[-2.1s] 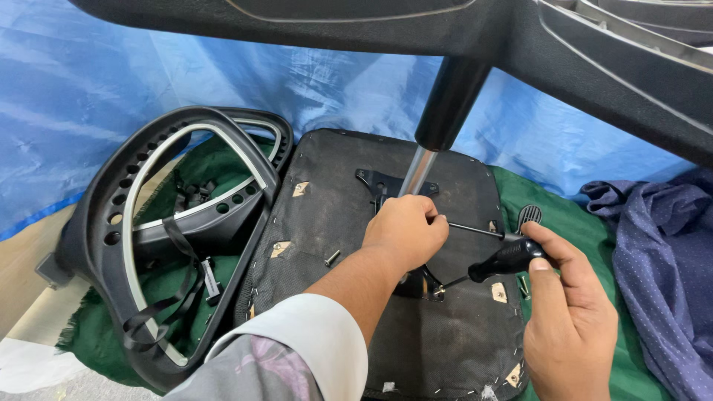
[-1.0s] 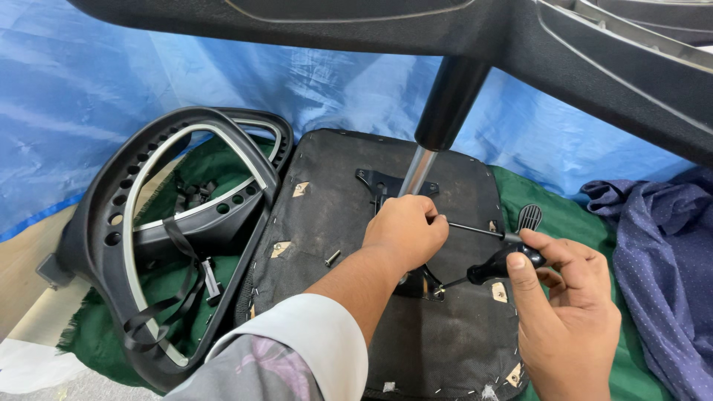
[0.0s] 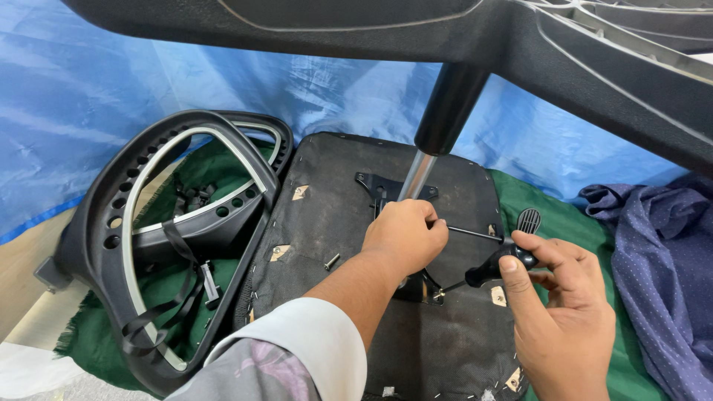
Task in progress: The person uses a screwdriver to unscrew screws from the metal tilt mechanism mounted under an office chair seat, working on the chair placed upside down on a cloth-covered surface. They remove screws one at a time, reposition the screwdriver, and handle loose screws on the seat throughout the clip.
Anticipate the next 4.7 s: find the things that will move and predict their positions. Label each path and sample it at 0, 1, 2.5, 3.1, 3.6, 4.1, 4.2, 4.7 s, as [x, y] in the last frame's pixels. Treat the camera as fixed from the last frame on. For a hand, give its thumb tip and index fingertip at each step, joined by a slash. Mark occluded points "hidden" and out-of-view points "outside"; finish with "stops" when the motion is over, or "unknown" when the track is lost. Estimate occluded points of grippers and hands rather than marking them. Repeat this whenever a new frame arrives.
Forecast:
left hand: [440, 224]/[434, 228] [440, 226]/[436, 231] [443, 227]/[435, 231] [442, 291]/[442, 299] [423, 338]/[437, 298] [427, 348]/[430, 312] [425, 349]/[429, 314] [442, 332]/[432, 313]
right hand: [505, 262]/[518, 237] [528, 268]/[533, 235] [521, 267]/[530, 243] [545, 276]/[528, 245] [507, 268]/[516, 240] [514, 267]/[529, 239] [510, 267]/[531, 237] [525, 269]/[543, 230]

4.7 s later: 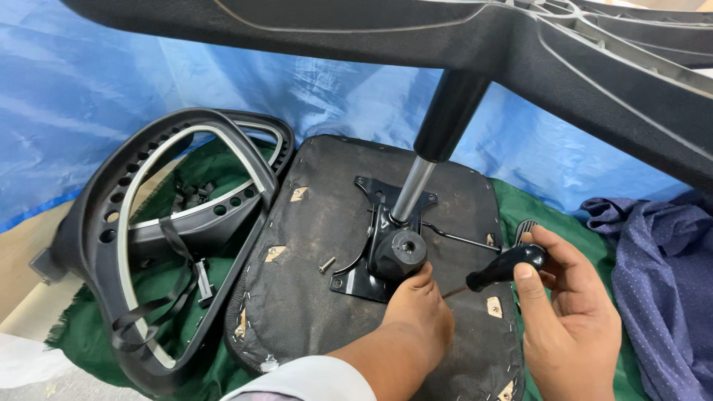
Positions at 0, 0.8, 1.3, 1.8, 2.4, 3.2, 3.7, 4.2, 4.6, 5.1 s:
black-handled screwdriver: [495, 272] [486, 274] [488, 273] [490, 268] [490, 267] [489, 271] [505, 270] [459, 270] [437, 268] [417, 265]
left hand: [435, 334]/[426, 315] [423, 317]/[429, 285] [429, 344]/[437, 304] [432, 340]/[433, 297] [436, 342]/[437, 300] [442, 342]/[440, 301] [422, 314]/[425, 310] [338, 292]/[350, 289] [335, 291]/[344, 290] [315, 289]/[343, 276]
right hand: [518, 271]/[537, 233] [514, 274]/[527, 241] [507, 274]/[523, 252] [520, 269]/[532, 233] [514, 264]/[534, 233] [501, 269]/[526, 239] [538, 263]/[568, 239] [484, 265]/[510, 232] [458, 264]/[482, 232] [437, 260]/[462, 228]

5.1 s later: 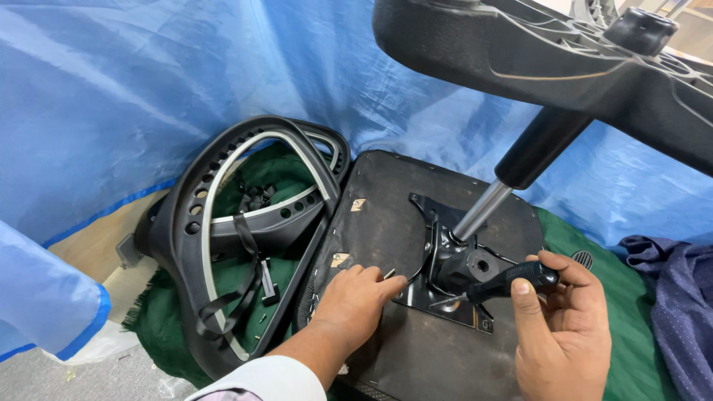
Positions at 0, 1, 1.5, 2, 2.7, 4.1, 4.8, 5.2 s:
black-handled screwdriver: [496, 286] [443, 285] [425, 280] [395, 253] [379, 246] [377, 244] [363, 232] [364, 234]
left hand: [374, 298]/[401, 287] [359, 293]/[362, 259] [345, 289]/[359, 263] [345, 290]/[349, 270] [345, 287]/[344, 270] [345, 291]/[343, 274] [345, 292]/[345, 270] [346, 290]/[344, 266]
right hand: [518, 284]/[544, 256] [462, 289]/[493, 263] [443, 284]/[472, 259] [408, 263]/[434, 237] [389, 246]/[411, 221] [384, 247]/[403, 222] [383, 223]/[381, 200] [384, 228]/[385, 202]

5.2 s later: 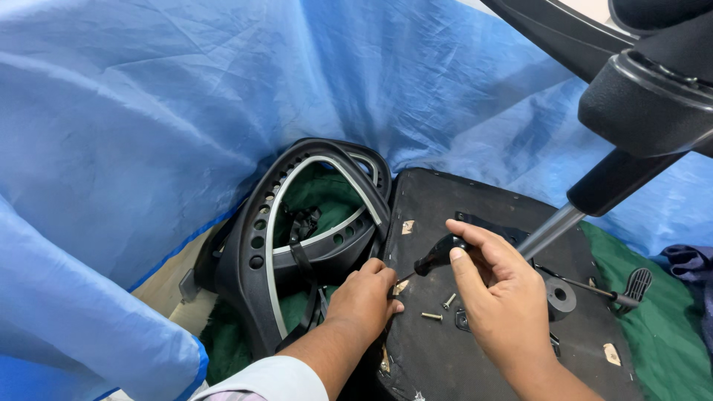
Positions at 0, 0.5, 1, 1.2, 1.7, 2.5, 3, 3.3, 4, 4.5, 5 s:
black-handled screwdriver: [432, 260] [436, 258] [435, 261] [433, 258] [433, 250] [431, 239] [417, 231] [426, 227] [418, 227] [432, 228] [441, 230]
left hand: [402, 309]/[395, 284] [402, 309]/[393, 288] [400, 308]/[393, 284] [399, 308]/[393, 284] [448, 283]/[436, 230] [453, 223]/[468, 201] [448, 214]/[454, 209] [435, 222]/[446, 209] [451, 228]/[424, 217] [477, 226]/[456, 226] [457, 225]/[465, 199]
right hand: [455, 254]/[451, 227] [457, 248]/[458, 223] [453, 251]/[460, 227] [454, 250]/[456, 226] [459, 251]/[454, 222] [534, 270]/[517, 266] [536, 274]/[520, 272] [537, 274]/[520, 273] [525, 277]/[513, 291] [515, 273]/[510, 290] [524, 271]/[512, 285]

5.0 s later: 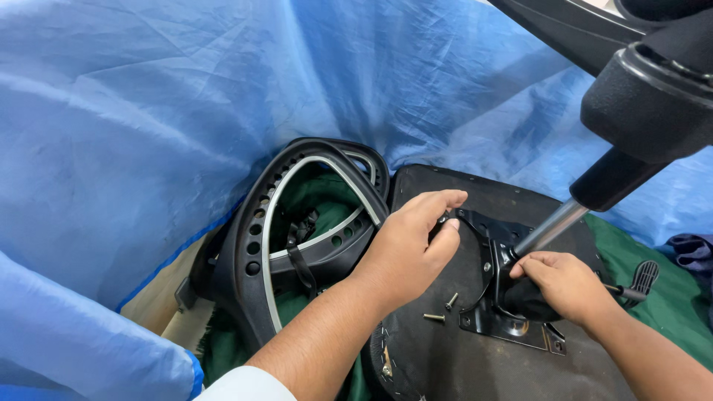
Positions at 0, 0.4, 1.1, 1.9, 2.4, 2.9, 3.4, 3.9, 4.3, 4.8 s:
black-handled screwdriver: [437, 231] [448, 248] [432, 247] [414, 246] [412, 229] [424, 245] [435, 243] [446, 252] [439, 244] [442, 224]
left hand: [453, 225]/[461, 197] [481, 260]/[463, 236] [454, 205]/[464, 220] [450, 235]/[417, 223] [462, 220]/[434, 235] [429, 216]/[452, 231] [472, 248]/[437, 239] [487, 266]/[472, 271] [485, 252]/[457, 271] [455, 226]/[455, 230]

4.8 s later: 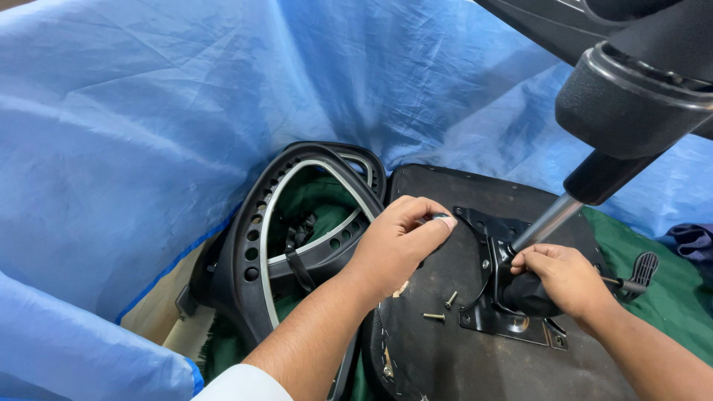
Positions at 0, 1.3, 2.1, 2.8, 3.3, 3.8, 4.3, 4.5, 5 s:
black-handled screwdriver: [437, 221] [423, 234] [441, 234] [428, 240] [437, 219] [441, 243] [441, 232] [438, 230] [440, 221]
left hand: [449, 223]/[450, 226] [466, 231]/[445, 233] [472, 239]/[432, 229] [478, 242]/[436, 252] [448, 219]/[450, 230] [477, 247]/[436, 238] [478, 223]/[484, 220] [479, 223]/[473, 229] [462, 222]/[456, 211]
right hand: [524, 255]/[512, 269] [524, 256]/[512, 267] [525, 255]/[514, 268] [525, 256]/[517, 267] [527, 256]/[516, 269] [526, 258]/[516, 268] [520, 259]/[511, 269] [517, 260]/[508, 269] [507, 263]/[497, 270]

